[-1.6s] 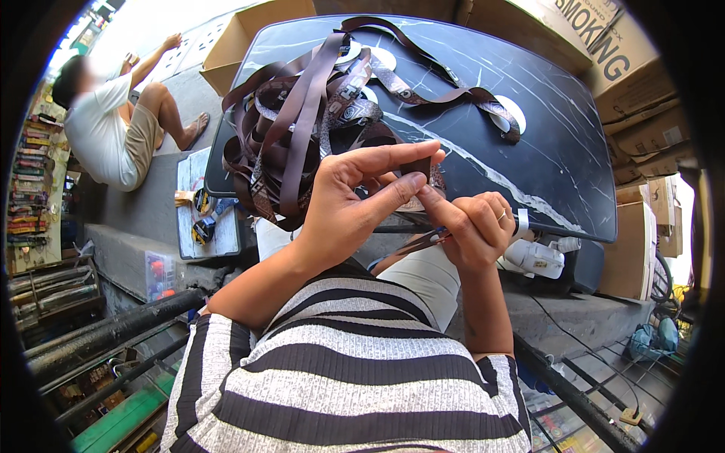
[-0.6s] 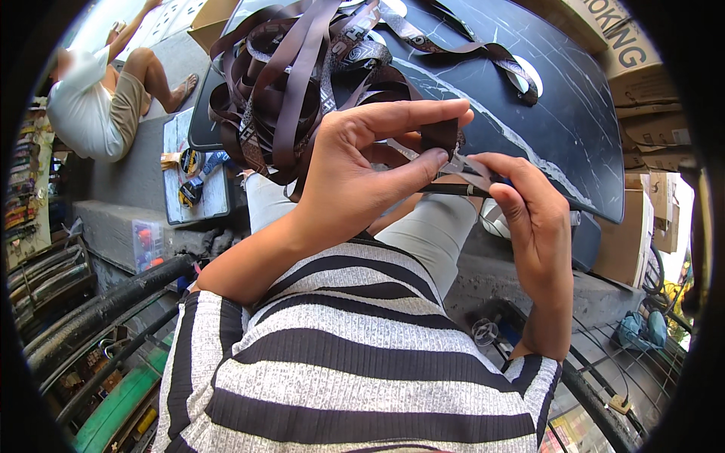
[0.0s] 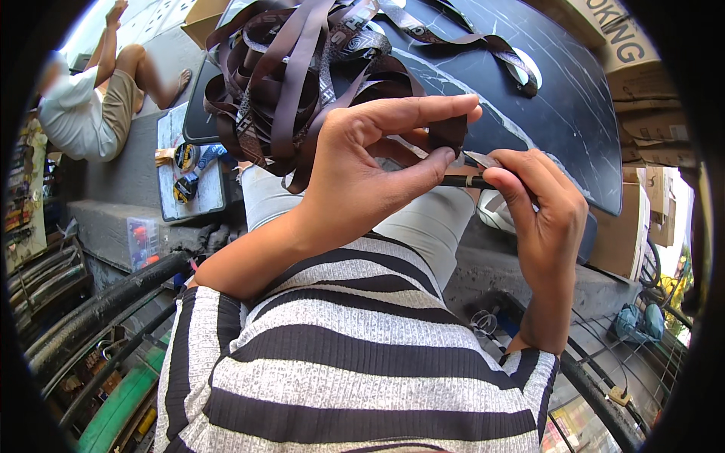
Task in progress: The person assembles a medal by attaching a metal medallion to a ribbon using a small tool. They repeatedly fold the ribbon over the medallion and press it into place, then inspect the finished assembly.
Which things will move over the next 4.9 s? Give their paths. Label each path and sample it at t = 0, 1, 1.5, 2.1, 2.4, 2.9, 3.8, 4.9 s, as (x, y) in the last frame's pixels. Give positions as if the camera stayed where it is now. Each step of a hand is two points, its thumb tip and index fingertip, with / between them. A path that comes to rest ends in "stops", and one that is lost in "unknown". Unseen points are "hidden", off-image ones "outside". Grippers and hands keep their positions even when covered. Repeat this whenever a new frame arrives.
medal with brown ribbon: (449, 140) (450, 143) (449, 145) (424, 125) (413, 128) (442, 142) (446, 139) (442, 134)
small thread snips: (489, 166) (489, 165) (492, 163) (454, 160) (447, 152) (504, 164) outside (482, 143)
left hand: (444, 155)/(471, 102) (447, 164)/(472, 104) (445, 164)/(472, 103) (416, 144)/(431, 81) (402, 150)/(428, 93) (438, 156)/(469, 107) (439, 151)/(470, 99) (437, 147)/(462, 90)
right hand: (486, 173)/(495, 164) (487, 171)/(491, 164) (482, 179)/(504, 149) (432, 174)/(452, 133) (418, 158)/(434, 125) (471, 152)/(483, 148) outside (479, 161)/(485, 130)

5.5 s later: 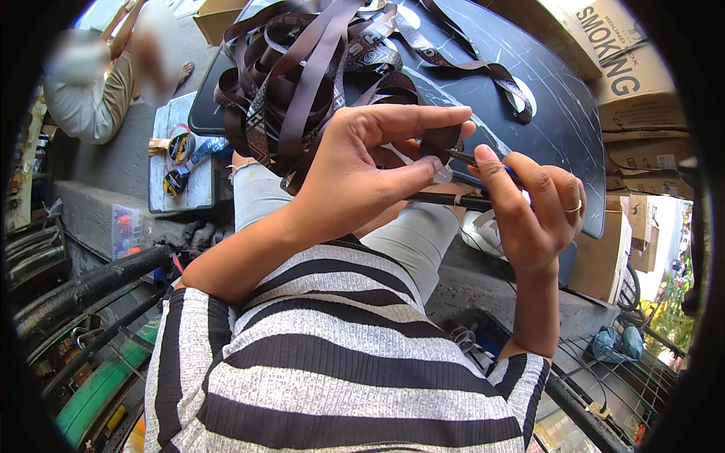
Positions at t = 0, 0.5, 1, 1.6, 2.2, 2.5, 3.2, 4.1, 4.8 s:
medal with brown ribbon: (441, 152) (443, 154) (444, 155) (446, 150) (445, 139) (449, 136) (454, 133) (459, 136) (461, 140)
small thread snips: (476, 162) (487, 163) (491, 164) (491, 151) (489, 136) (490, 128) (494, 125) (499, 133) (505, 151)
left hand: (437, 163)/(467, 113) (435, 164)/(469, 118) (438, 164)/(473, 118) (445, 159)/(474, 109) (445, 151)/(472, 104) (445, 149)/(474, 103) (444, 146)/(477, 100) (451, 143)/(481, 103) (451, 149)/(481, 106)
right hand: (476, 177)/(479, 154) (484, 173)/(469, 159) (472, 184)/(474, 156) (499, 154)/(479, 138) (499, 146)/(479, 129) (500, 145)/(482, 127) (498, 148)/(484, 124) (499, 149)/(486, 130) (496, 162)/(490, 142)

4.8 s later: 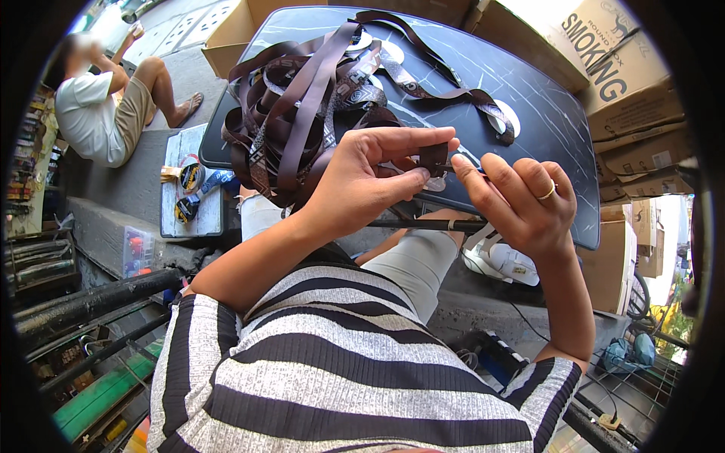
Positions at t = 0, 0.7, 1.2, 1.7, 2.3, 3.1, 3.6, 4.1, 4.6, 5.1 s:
medal with brown ribbon: (434, 166) (433, 165) (436, 167) (404, 151) (435, 156) (439, 161) stops
small thread snips: (476, 172) (475, 163) (472, 158) (477, 158) (484, 158) (484, 175) (461, 198) (463, 195) (461, 198) (459, 204)
left hand: (424, 176)/(451, 133) (428, 176)/(451, 130) (423, 180)/(450, 134) (401, 169)/(415, 120) (413, 170)/(434, 117) (431, 180)/(455, 128) (435, 178)/(454, 126) (445, 163)/(457, 127) (450, 158)/(462, 126) (451, 159)/(463, 128)
right hand: (470, 184)/(460, 166) (482, 168)/(459, 159) (473, 175)/(466, 166) (455, 175)/(453, 165) (487, 173)/(492, 178) (452, 185)/(474, 158) (460, 186)/(446, 150) (462, 185)/(458, 153) (468, 187)/(458, 161) (459, 192)/(456, 165)

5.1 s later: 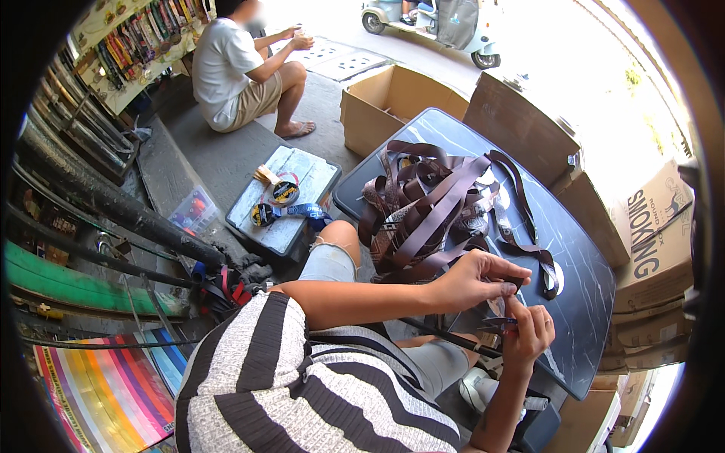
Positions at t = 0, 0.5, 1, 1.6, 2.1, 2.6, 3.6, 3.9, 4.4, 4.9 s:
medal with brown ribbon: (509, 290) (510, 290) (509, 290) (505, 287) (507, 288) (508, 284) (507, 291) (507, 293) (505, 294) (481, 267)
small thread snips: (503, 324) (505, 325) (504, 324) (494, 322) (494, 326) (538, 310) (531, 301) (531, 301) (527, 292) hidden
left hand: (514, 292)/(529, 275) (507, 293)/(529, 275) (505, 293)/(529, 274) (502, 295)/(525, 270) (506, 288)/(524, 267) (506, 293)/(527, 262) (503, 298)/(526, 270) (503, 297)/(529, 272) (502, 298)/(528, 273) (487, 275)/(501, 248)
right hand: (507, 316)/(513, 298) (508, 307)/(515, 299) (505, 309)/(514, 289) (498, 314)/(508, 290) (500, 312)/(506, 292) (516, 307)/(537, 296) (521, 308)/(525, 286) (524, 309)/(524, 288) (529, 303)/(521, 288) (516, 290)/(520, 290)

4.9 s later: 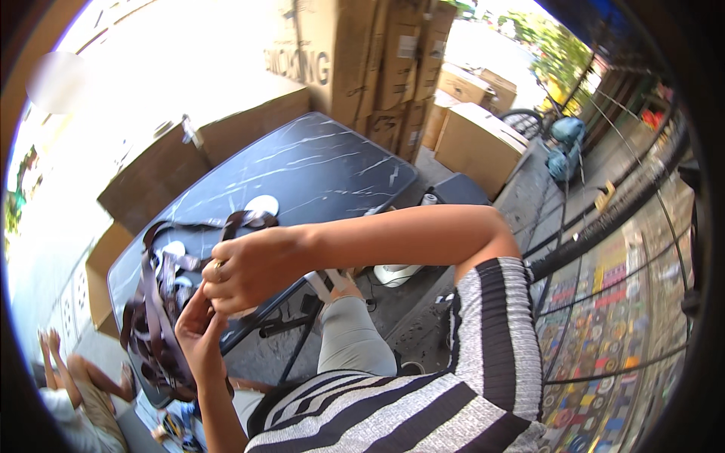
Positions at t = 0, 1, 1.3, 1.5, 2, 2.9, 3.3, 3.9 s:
medal with brown ribbon: (215, 313) (227, 301) (225, 298) (228, 290) (231, 297) (233, 300) stops
left hand: (222, 311)/(206, 283) (222, 306)/(202, 274) (223, 306)/(201, 272) (228, 303)/(207, 268) (237, 304)/(214, 267) (240, 306)/(217, 269) stops
right hand: (231, 294)/(231, 290) (235, 279)/(225, 278) (237, 269)/(218, 272) (244, 267)/(224, 264) (254, 275)/(223, 272) (258, 281)/(224, 282) (258, 282)/(225, 284) (256, 278)/(229, 288)

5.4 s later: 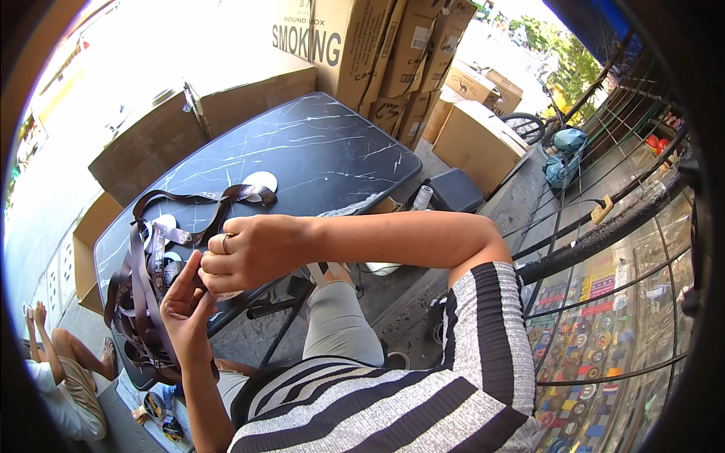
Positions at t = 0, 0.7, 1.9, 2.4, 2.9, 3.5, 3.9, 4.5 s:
medal with brown ribbon: (213, 290) (213, 289) (224, 275) (222, 278) stops
left hand: (216, 288)/(193, 254) (215, 289)/(192, 255) (227, 282)/(209, 242) stops
right hand: (223, 274)/(211, 268) (222, 276)/(210, 268) (243, 256)/(213, 262) (244, 258)/(214, 264) (246, 258)/(216, 264) (248, 259)/(217, 264) (245, 258)/(216, 265) (241, 261)/(214, 262)

